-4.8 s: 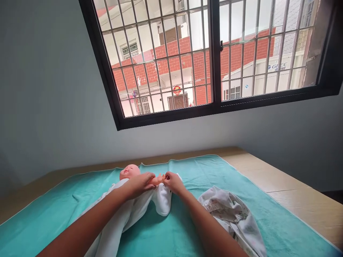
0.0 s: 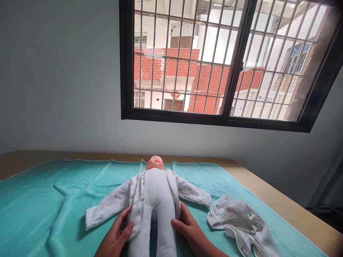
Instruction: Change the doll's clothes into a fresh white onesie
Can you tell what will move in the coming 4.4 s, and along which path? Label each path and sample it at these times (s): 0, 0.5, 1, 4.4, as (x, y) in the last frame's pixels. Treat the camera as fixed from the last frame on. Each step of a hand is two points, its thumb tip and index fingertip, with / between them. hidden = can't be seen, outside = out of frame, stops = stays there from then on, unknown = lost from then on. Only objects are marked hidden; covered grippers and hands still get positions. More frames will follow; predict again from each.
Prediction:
right hand: (174, 220)/(169, 201) (176, 223)/(169, 201) (184, 223)/(187, 215) unknown

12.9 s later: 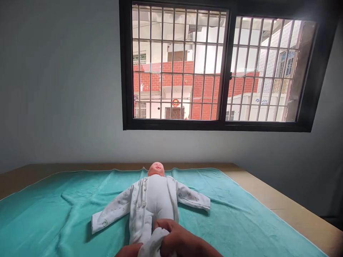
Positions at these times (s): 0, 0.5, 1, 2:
white patterned baby pants: (154, 245) (140, 251) (155, 252) outside
right hand: (162, 256)/(160, 242) outside (156, 250)/(152, 242) (150, 256)/(145, 254)

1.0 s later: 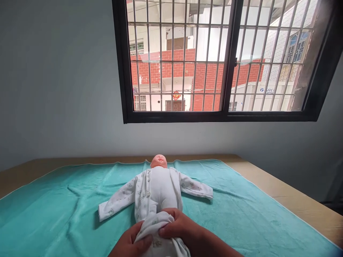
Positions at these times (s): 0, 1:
white patterned baby pants: (161, 237) outside
left hand: (153, 235)/(162, 228) (152, 224)/(161, 216)
right hand: (162, 236)/(158, 228) (156, 240)/(151, 239)

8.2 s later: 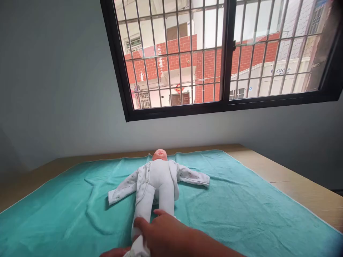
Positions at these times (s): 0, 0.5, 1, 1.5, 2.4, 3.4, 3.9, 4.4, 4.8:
white long-sleeved baby top: (146, 177) (146, 177) (146, 177) (146, 177) (138, 181) (135, 174) stops
white patterned baby pants: (138, 249) (130, 255) (134, 254) (136, 248) (154, 232) (141, 237) (159, 227) (161, 222) (162, 197)
right hand: outside/(137, 229) outside/(136, 235) outside/(132, 222) outside/(135, 234) (169, 228)/(162, 227) (155, 245)/(154, 238) (173, 192)/(170, 187) (172, 192)/(170, 177) (177, 178)/(175, 182)

